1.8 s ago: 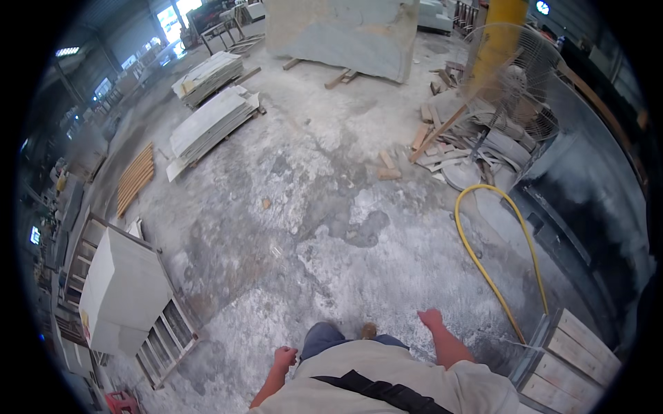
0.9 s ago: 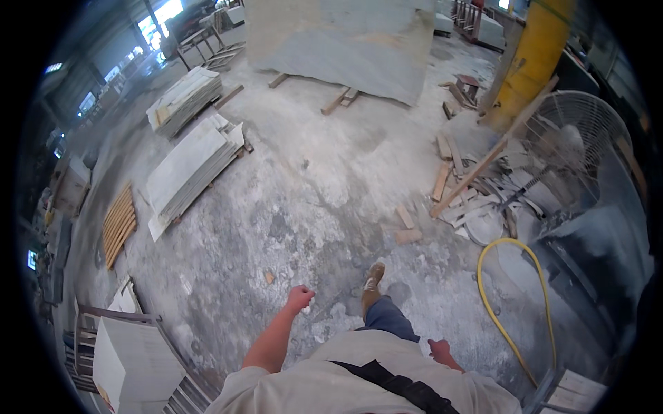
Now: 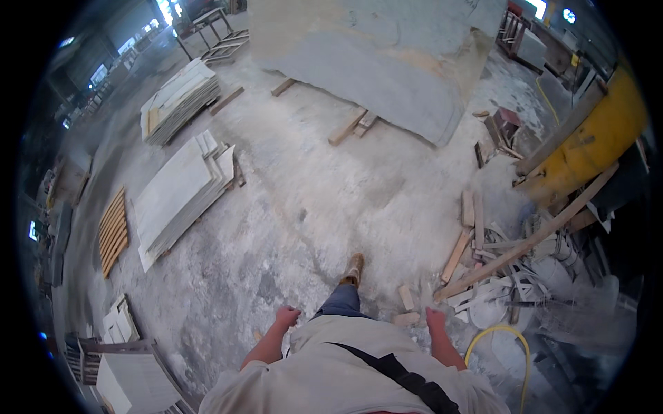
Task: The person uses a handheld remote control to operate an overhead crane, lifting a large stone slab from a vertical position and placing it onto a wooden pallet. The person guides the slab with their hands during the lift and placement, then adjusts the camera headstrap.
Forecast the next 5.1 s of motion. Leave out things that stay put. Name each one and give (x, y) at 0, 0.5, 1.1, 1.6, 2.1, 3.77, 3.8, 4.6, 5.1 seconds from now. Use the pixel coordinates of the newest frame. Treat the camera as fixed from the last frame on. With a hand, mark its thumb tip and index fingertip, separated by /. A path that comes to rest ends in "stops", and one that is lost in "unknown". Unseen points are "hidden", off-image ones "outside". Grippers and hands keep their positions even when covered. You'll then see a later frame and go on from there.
long notched marble slab: (357, 85) (357, 85) (357, 85) (357, 85) (357, 85) (364, 58) (364, 58) (360, 45) (369, 56)
left hand: (299, 312)/(297, 316) (338, 220)/(335, 224) (349, 167)/(346, 171) (358, 113)/(352, 116) (395, 34)/(391, 25) (394, 29)/(391, 23) (394, 30)/(391, 23) stops
right hand: (427, 309)/(429, 315) (435, 282)/(438, 290) (451, 181)/(452, 189) (455, 181)/(455, 191) (451, 155)/(450, 161) (453, 102)/(453, 109) (455, 101)/(454, 108) (437, 97)/(444, 92) (439, 95)/(442, 96)

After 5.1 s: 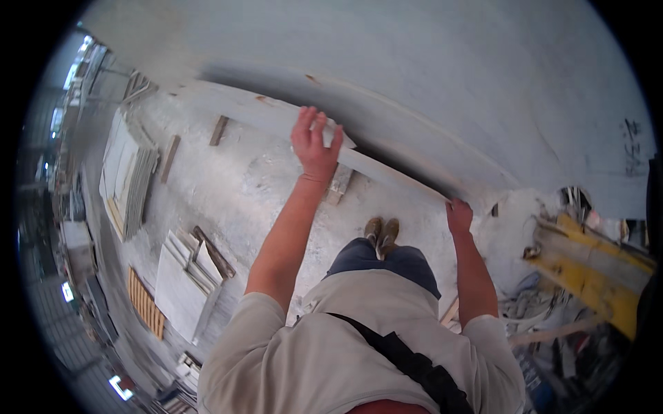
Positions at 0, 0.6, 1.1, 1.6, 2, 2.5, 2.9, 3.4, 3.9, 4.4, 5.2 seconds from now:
orange crane remote control: hidden hidden hidden hidden hidden hidden hidden (581, 301) (530, 293) (484, 273) (480, 266)
long notched marble slab: (311, 132) (336, 138) (368, 155) stops
left hand: (337, 127)/(324, 115) (339, 122)/(323, 106) (366, 222)/(355, 216) (382, 221)/(377, 223) (445, 232)/(440, 231) (465, 251)/(459, 245) (470, 260)/(465, 254) (567, 268)/(565, 260) (524, 284)/(524, 269) (486, 270)/(480, 259) (478, 257)/(473, 250)
right hand: (448, 205)/(453, 204) (462, 249)/(473, 242) (486, 264)/(488, 266) (593, 308)/(587, 307) unknown

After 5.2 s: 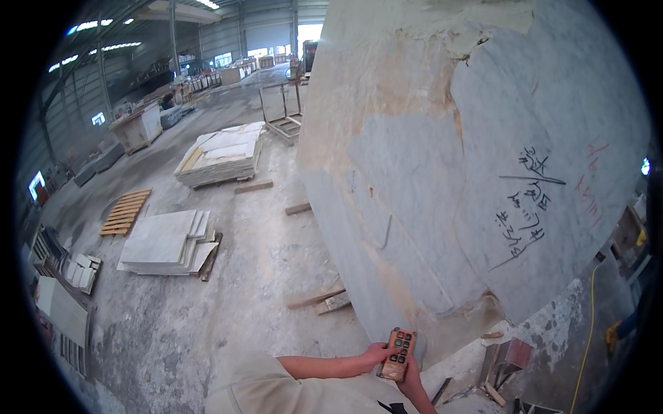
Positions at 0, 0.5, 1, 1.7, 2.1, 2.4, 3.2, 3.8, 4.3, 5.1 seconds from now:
orange crane remote control: (398, 355) (400, 355) (399, 356) (410, 365) (414, 378) (418, 385) (420, 388) (420, 390) (419, 390) (420, 382)
left hand: (400, 349)/(399, 351) (401, 350)/(400, 352) (398, 351)/(398, 352) (375, 345)/(375, 350) (347, 352)/(344, 355) (343, 355)/(339, 356) (352, 359)/(346, 361) (349, 359)/(344, 361) (348, 359)/(343, 361) (345, 356)/(337, 361)
right hand: (407, 354)/(396, 350) (410, 357)/(398, 353) (403, 360)/(397, 354) (408, 371)/(405, 366) (410, 385)/(411, 378) (414, 390)/(414, 385) (419, 392)/(419, 387) (419, 393)/(419, 389) (419, 394)/(418, 390) (416, 388)/(412, 384)

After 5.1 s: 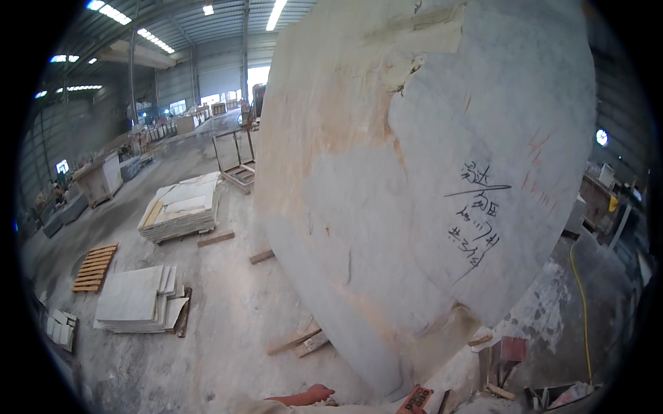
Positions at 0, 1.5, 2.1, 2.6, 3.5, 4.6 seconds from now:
orange crane remote control: (415, 401) hidden (409, 376) (393, 375) (358, 379) (341, 372)
left hand: (334, 392)/(328, 397) (335, 386)/(330, 391) (330, 390)/(325, 394) (321, 384)/(316, 389) (283, 390)/(282, 398) (279, 340)/(278, 328)
right hand: (414, 407)/(409, 404) (411, 396)/(403, 396) (407, 384)/(403, 382) (397, 371)/(390, 369) (365, 369)/(357, 368) (354, 366)/(346, 363)

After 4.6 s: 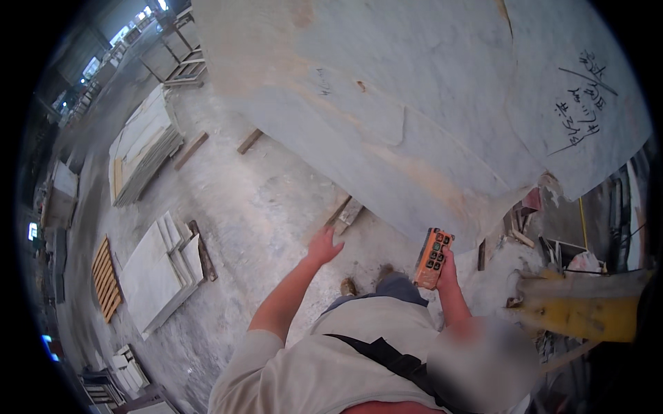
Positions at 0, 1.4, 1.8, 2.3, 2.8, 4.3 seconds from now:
orange crane remote control: (433, 258) (438, 207) (445, 153) (420, 144) (411, 146) (394, 130)
long notched marble slab: (357, 153) (353, 142) (340, 135) (319, 132) stops
left hand: (342, 243)/(333, 228) (382, 120)/(385, 100) (375, 134)/(379, 113) (364, 136)/(368, 115) (363, 140)/(367, 118) (360, 142)/(366, 118)
right hand: (445, 248)/(434, 246) (453, 198)/(443, 195) (458, 142)/(454, 142) (429, 136)/(425, 131) (420, 136)/(416, 132) (408, 122)/(401, 119)

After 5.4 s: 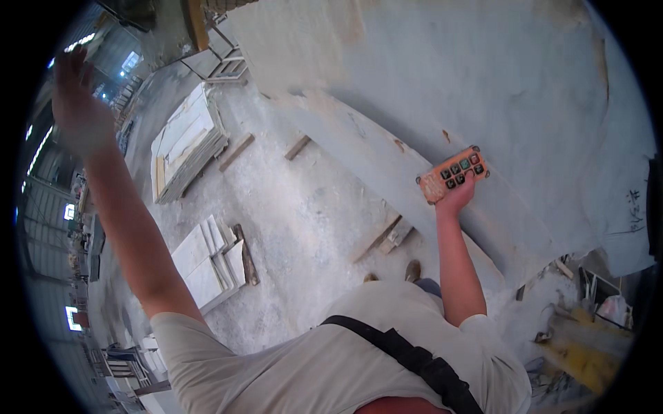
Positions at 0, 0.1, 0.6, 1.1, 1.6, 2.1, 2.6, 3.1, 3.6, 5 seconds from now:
metal slab lifting clamp: (166, 23) (179, 34) (280, 37) (314, 61) (353, 100) (341, 106) (342, 100) (340, 101) (347, 106) (348, 118)
left hand: (98, 73)/(93, 50) (121, 35)/(120, 9) outside (288, 5)/(277, 5) (299, 40)/(289, 40) (309, 70)/(299, 67) (320, 97)/(305, 92) (336, 116)/(321, 105) (350, 132)/(337, 120) (345, 148)/(351, 148)

